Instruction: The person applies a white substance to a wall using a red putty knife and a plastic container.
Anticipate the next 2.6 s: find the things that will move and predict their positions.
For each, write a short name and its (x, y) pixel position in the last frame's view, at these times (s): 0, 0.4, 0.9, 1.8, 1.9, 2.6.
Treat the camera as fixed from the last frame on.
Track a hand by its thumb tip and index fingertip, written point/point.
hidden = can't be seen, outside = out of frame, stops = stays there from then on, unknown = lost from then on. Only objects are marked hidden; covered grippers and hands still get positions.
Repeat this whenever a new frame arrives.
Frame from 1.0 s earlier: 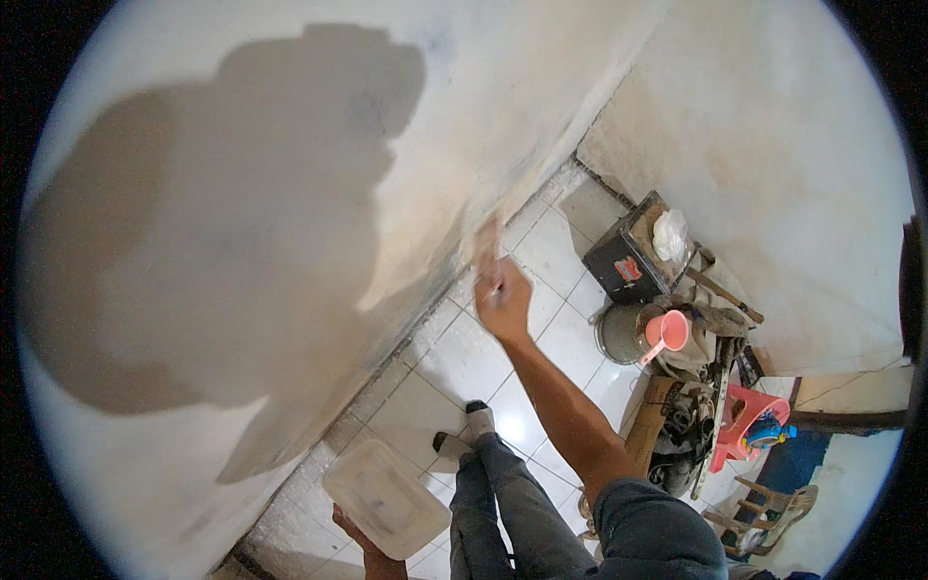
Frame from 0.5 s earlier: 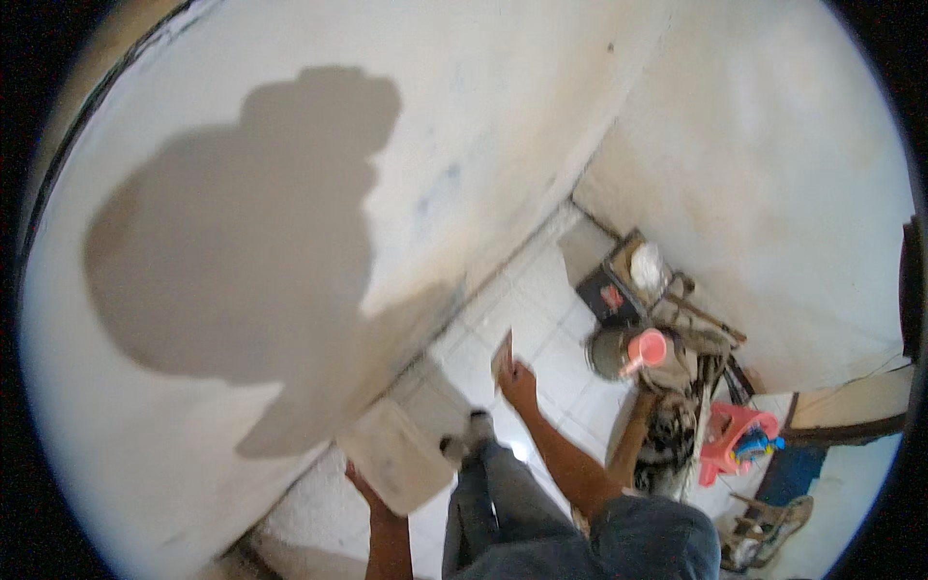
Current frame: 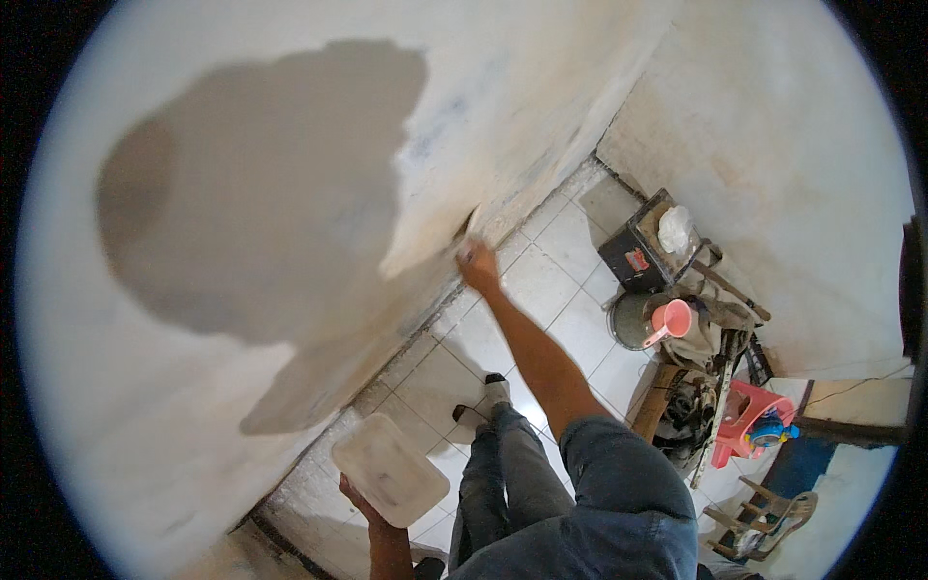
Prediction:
red putty knife: (473, 228) (507, 343) (478, 284) (457, 368) (459, 367) (441, 367)
white rectangular plastic container: (389, 470) (384, 451) (375, 416) (385, 407) (384, 406) (392, 395)
left hand: (339, 476)/(357, 447) (326, 462)/(351, 425) (301, 413)/(344, 367) (336, 418)/(355, 337) (336, 417)/(356, 338) (381, 396)/(354, 327)
right hand: (456, 260)/(463, 256) (512, 357)/(517, 353) (546, 284)/(539, 262) (488, 385)/(514, 365) (488, 384)/(514, 365) (472, 384)/(488, 373)

